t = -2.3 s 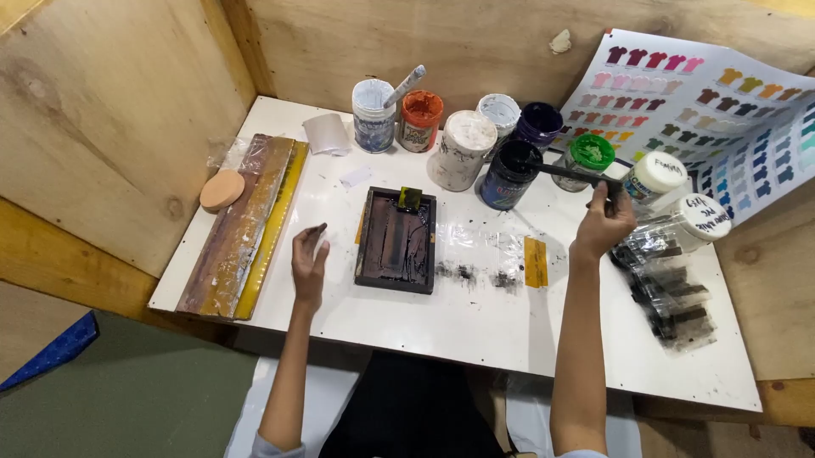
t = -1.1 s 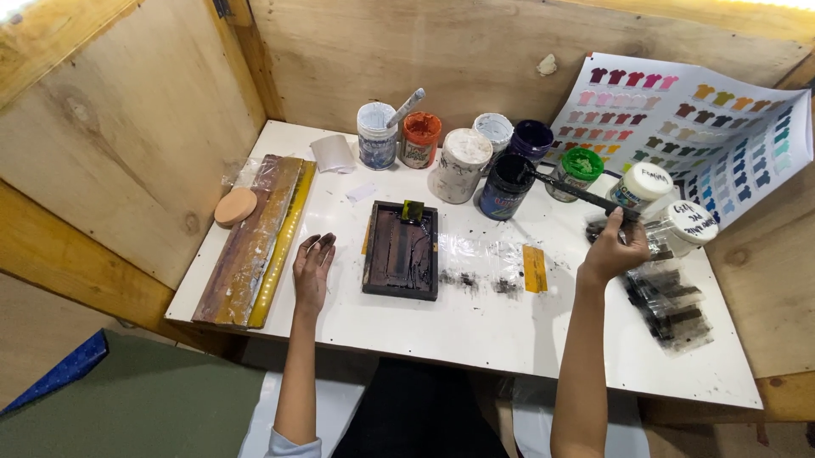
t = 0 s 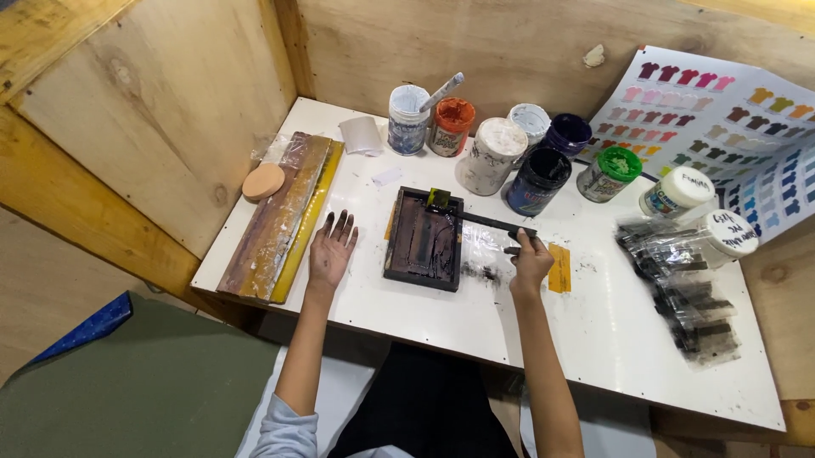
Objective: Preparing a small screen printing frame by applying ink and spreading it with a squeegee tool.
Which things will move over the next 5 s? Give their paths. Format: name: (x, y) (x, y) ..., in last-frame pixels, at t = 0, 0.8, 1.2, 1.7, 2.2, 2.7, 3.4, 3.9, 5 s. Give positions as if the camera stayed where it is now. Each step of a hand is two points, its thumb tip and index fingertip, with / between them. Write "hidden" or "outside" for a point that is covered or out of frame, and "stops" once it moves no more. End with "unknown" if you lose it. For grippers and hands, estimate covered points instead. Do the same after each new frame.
long black ink spatula: (490, 223) (481, 224) (490, 221) (594, 197) (580, 172) (573, 176) stops
small yellow squeegee: (438, 200) (438, 200) (438, 200) (438, 200) (438, 200) (435, 200) (430, 202) (427, 203) (419, 232)
left hand: (327, 225)/(332, 214) (326, 223)/(332, 213) (331, 223)/(337, 214) (422, 277)/(397, 251) (460, 284)/(407, 251) (458, 286)/(405, 252) (456, 285)/(405, 252) (456, 285)/(405, 252) (451, 291)/(404, 255)
right hand: (520, 233)/(520, 233) (512, 231)/(512, 230) (519, 233)/(519, 233) (623, 216)/(620, 219) (578, 179)/(604, 161) (445, 203)/(441, 183) (435, 203)/(436, 197) (432, 207)/(430, 205) (430, 240)/(425, 233)

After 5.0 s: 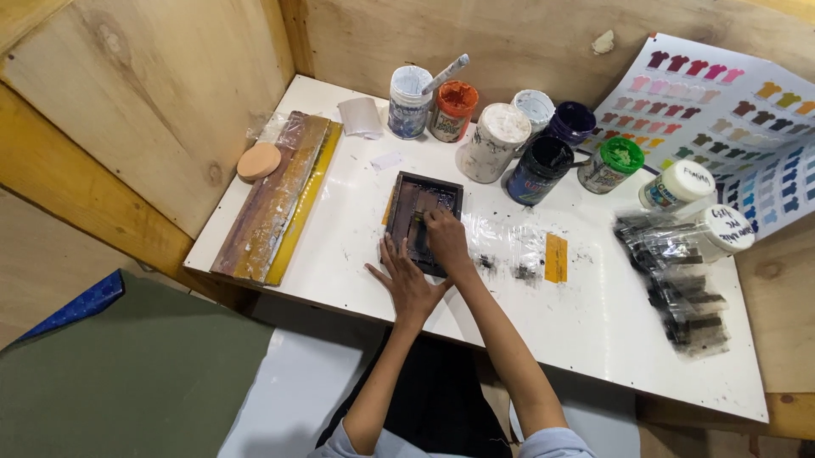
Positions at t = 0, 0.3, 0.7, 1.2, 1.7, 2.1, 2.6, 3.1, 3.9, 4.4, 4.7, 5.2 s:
small yellow squeegee: (420, 216) (422, 222) (422, 228) (420, 237) (418, 238) (415, 245) (416, 250) (425, 231) (421, 244) (420, 243) (423, 237) (425, 224)
left hand: (451, 277)/(405, 240) (450, 278)/(406, 240) (440, 278)/(405, 240) (431, 282)/(404, 240) (422, 279)/(402, 240) (422, 277)/(402, 239) (424, 271)/(405, 240) (454, 281)/(403, 241) (454, 278)/(404, 241) (444, 279)/(405, 241) (442, 275)/(406, 240) (456, 279)/(406, 241)
right hand: (431, 225)/(426, 218) (432, 229)/(427, 224) (433, 234)/(426, 228) (433, 240)/(425, 235) (433, 244)/(427, 235) (433, 249)/(426, 238) (434, 252)/(426, 245) (438, 230)/(438, 223) (425, 250)/(427, 238) (428, 250)/(428, 238) (427, 243)/(428, 231) (426, 229)/(431, 220)

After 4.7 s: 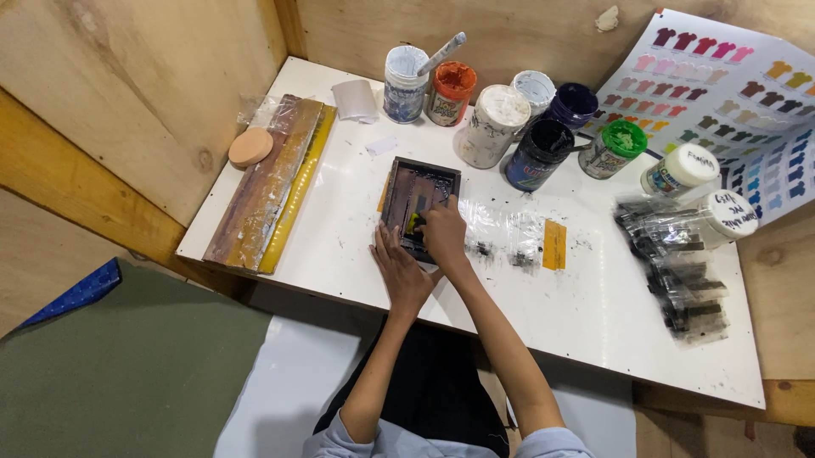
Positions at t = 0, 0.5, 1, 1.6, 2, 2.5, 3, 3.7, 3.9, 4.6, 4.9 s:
small yellow squeegee: (416, 223) (419, 210) (419, 197) (422, 184) (425, 177) (428, 169) (430, 166) (419, 187) (416, 200) (410, 234) (418, 215)
left hand: (437, 261)/(399, 226) (450, 265)/(399, 227) (445, 259)/(391, 225) (448, 263)/(398, 226) (448, 262)/(398, 225) (451, 260)/(398, 225) (453, 256)/(396, 223) (452, 254)/(397, 222) (449, 256)/(398, 223) (432, 255)/(398, 224) (451, 257)/(396, 225)
right hand: (422, 229)/(423, 217) (421, 215)/(426, 206) (420, 203)/(428, 194) (422, 189)/(428, 177) (424, 178)/(432, 170) (433, 168)/(435, 160) (436, 164)/(438, 163) (436, 197)/(424, 190) (433, 209)/(421, 198) (425, 245)/(417, 232) (426, 217)/(420, 216)

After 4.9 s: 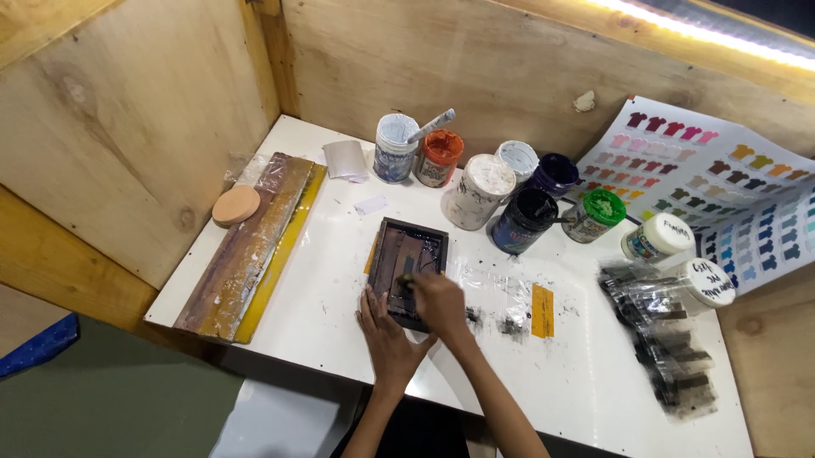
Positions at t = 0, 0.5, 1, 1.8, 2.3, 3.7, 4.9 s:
small yellow squeegee: (406, 280) (428, 239) (409, 259) (397, 301) (419, 235) (410, 293) (404, 277)
right hand: (415, 283)/(408, 281) (432, 242)/(433, 242) (418, 273)/(409, 259) (417, 305)/(404, 294) (422, 240)/(422, 234) (439, 289)/(414, 288) (425, 282)/(408, 272)

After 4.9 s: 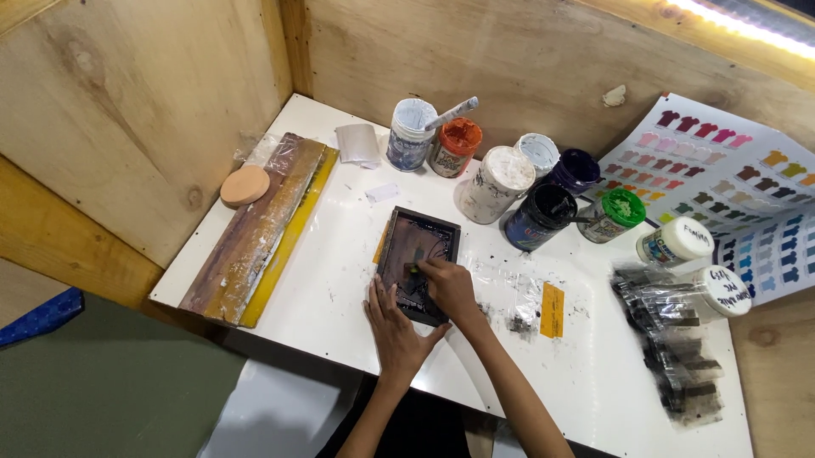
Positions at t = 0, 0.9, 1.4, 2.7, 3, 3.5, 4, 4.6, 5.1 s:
small yellow squeegee: (413, 268) (403, 280) (406, 284) (406, 280) (419, 283) (435, 269) (427, 294) (420, 288) (417, 263)
left hand: (449, 320)/(395, 286) (439, 320)/(388, 286) (429, 316)/(387, 285) (418, 311)/(390, 282) (410, 324)/(387, 283) (444, 326)/(390, 285) stops
right hand: (433, 274)/(417, 264) (398, 284)/(409, 276) (410, 290)/(423, 271) (402, 286)/(423, 262) (417, 288)/(439, 264) (433, 274)/(443, 257) (434, 301)/(426, 275) (426, 290)/(424, 276) (423, 268)/(424, 255)

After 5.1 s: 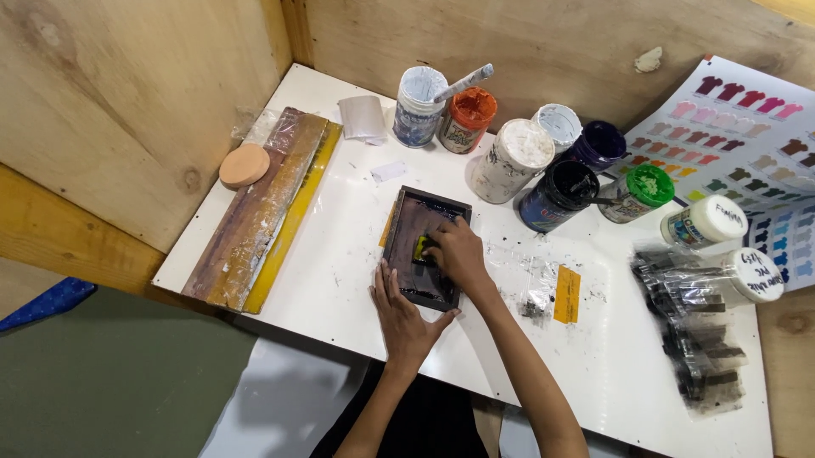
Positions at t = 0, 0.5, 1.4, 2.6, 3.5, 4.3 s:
small yellow squeegee: (424, 248) (429, 229) (433, 206) (438, 207) (438, 207) (402, 179)
small black screen printing frame: (427, 247) (427, 247) (427, 247) (422, 251) (419, 245) (394, 229)
left hand: (456, 311)/(396, 269) (457, 310)/(396, 269) (456, 310)/(395, 270) (408, 304)/(395, 282) (404, 295)/(394, 285) (379, 297)/(366, 287)
right hand: (430, 251)/(431, 237) (434, 234)/(436, 220) (439, 210)/(442, 198) (475, 255)/(479, 241) (474, 256)/(478, 232) (491, 246)/(493, 231)

